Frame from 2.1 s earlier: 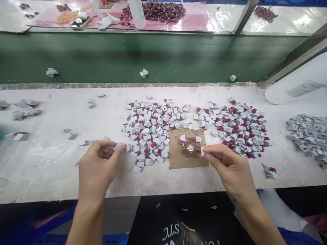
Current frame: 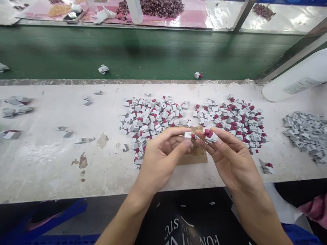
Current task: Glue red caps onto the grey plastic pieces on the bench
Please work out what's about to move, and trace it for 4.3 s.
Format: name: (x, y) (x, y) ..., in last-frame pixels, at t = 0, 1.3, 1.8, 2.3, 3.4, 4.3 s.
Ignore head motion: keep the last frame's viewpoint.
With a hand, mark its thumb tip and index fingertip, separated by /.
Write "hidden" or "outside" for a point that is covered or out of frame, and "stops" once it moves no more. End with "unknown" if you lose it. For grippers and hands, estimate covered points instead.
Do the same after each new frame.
grey plastic piece with red cap: (209, 135) (159, 65) (117, 65) (72, 66) stops
grey plastic piece with red cap: (198, 76) (174, 76) (202, 112) (216, 150) (205, 136) (207, 135)
small grey plastic piece: hidden hidden hidden hidden (129, 115) (197, 138)
left hand: (192, 139)/(192, 131) (160, 77)/(160, 76) (177, 75)/(172, 71) (92, 100)/(83, 100) (135, 122)/(131, 114) (201, 139)/(204, 136)
right hand: (213, 137)/(208, 131) (167, 68)/(170, 66) (201, 113)/(201, 113) (218, 154)/(217, 146) (207, 140)/(205, 132) (206, 139)/(203, 131)

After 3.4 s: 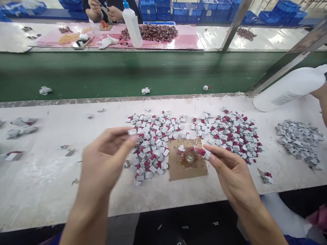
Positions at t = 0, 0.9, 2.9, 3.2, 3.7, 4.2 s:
grey plastic piece with red cap: (204, 153) (206, 153) (161, 93) stops
grey plastic piece with red cap: (206, 88) (206, 88) (209, 167) (199, 160) (194, 160) (210, 152)
small grey plastic piece: (132, 132) (197, 153) hidden hidden hidden hidden
small grey plastic piece: hidden hidden (69, 154) (106, 165) (113, 167) (152, 156)
left hand: (138, 139)/(134, 131) (201, 154)/(203, 151) (72, 154)/(71, 154) (112, 166)/(105, 166) (116, 169)/(112, 168) (159, 161)/(155, 154)
right hand: (206, 154)/(204, 146) (205, 154)/(202, 146) (215, 171)/(214, 161) (207, 163)/(202, 157) (199, 162)/(194, 159) (215, 151)/(209, 146)

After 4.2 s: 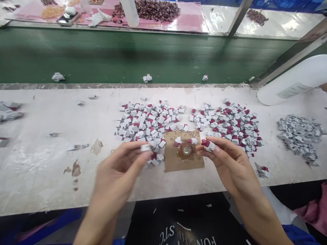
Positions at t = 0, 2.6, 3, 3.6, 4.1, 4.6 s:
grey plastic piece with red cap: (208, 144) (63, 67) stops
grey plastic piece with red cap: (205, 78) (208, 162) (199, 154) (194, 153) (206, 148) (197, 146)
small grey plastic piece: (81, 103) (88, 106) (110, 131) (146, 142) (193, 147) (188, 148)
left hand: (152, 152)/(149, 145) (92, 106)/(86, 107) (109, 126)/(112, 122) (155, 144)/(151, 139) (201, 151)/(202, 144) (196, 151)/(196, 147)
right hand: (213, 144)/(207, 139) (209, 167)/(209, 159) (200, 156)/(196, 149) (197, 155)/(193, 152) (208, 150)/(205, 142) (197, 150)/(192, 145)

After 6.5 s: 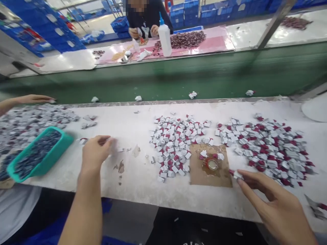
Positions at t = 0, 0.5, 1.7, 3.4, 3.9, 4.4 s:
grey plastic piece with red cap: (236, 175) (221, 169) (245, 166) (195, 93) stops
grey plastic piece with red cap: (250, 93) (250, 93) (250, 93) (244, 161) (244, 183) (225, 166)
small grey plastic piece: (112, 141) (144, 154) (222, 161) hidden hidden hidden
left hand: (116, 135)/(113, 139) (148, 156)/(145, 153) (228, 166)/(229, 162) (198, 94)/(192, 90) (144, 108)/(138, 108) unknown
right hand: (239, 180)/(237, 174) (224, 172)/(221, 167) (242, 167)/(237, 158) (247, 167)/(246, 163) (249, 191)/(243, 183) (229, 169)/(225, 165)

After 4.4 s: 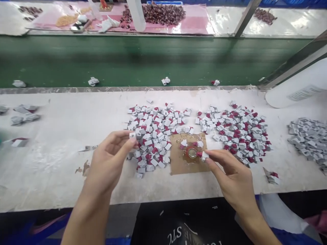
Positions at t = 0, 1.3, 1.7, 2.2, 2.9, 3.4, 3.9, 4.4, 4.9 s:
grey plastic piece with red cap: (202, 155) (214, 157) (209, 158) (176, 97) (179, 78) (156, 76) stops
grey plastic piece with red cap: (216, 82) (216, 82) (216, 82) (179, 80) (215, 145) (219, 160) (211, 161) (200, 158) (201, 157)
small grey plastic piece: hidden hidden hidden hidden hidden hidden (93, 151) (133, 155) (129, 158)
right hand: (206, 157)/(202, 153) (217, 156)/(213, 148) (208, 156)/(202, 151) (176, 80)/(174, 75) (216, 146)/(209, 144) (222, 167)/(218, 158) (212, 163)/(210, 157) (202, 161)/(198, 157) (204, 160)/(199, 157)

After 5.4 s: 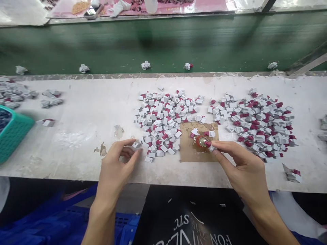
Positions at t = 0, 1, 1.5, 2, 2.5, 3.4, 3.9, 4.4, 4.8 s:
grey plastic piece with red cap: (210, 146) (221, 140) (212, 133) (163, 47) (129, 51) stops
grey plastic piece with red cap: (273, 66) (273, 66) (273, 66) (273, 66) (273, 66) (235, 118) (250, 119) (235, 145) (234, 148)
small grey plastic piece: (136, 144) (209, 138) (205, 132) hidden hidden hidden hidden hidden hidden
small grey plastic piece: hidden hidden hidden hidden hidden hidden (158, 89) (165, 120) (181, 152)
left hand: (140, 148)/(136, 141) (217, 144)/(220, 138) (211, 137)/(215, 135) (171, 65)/(172, 65) (154, 60)/(148, 66) (186, 100)/(190, 94) (167, 83)/(163, 83) (171, 119)/(166, 118) (187, 153)/(180, 146)
right hand: (214, 149)/(210, 146) (222, 143)/(220, 135) (214, 136)/(210, 130) (215, 121)/(210, 118) (229, 79)/(228, 70) (236, 119)/(235, 120) (251, 122)/(246, 121) (233, 146)/(233, 146) (230, 149)/(230, 145)

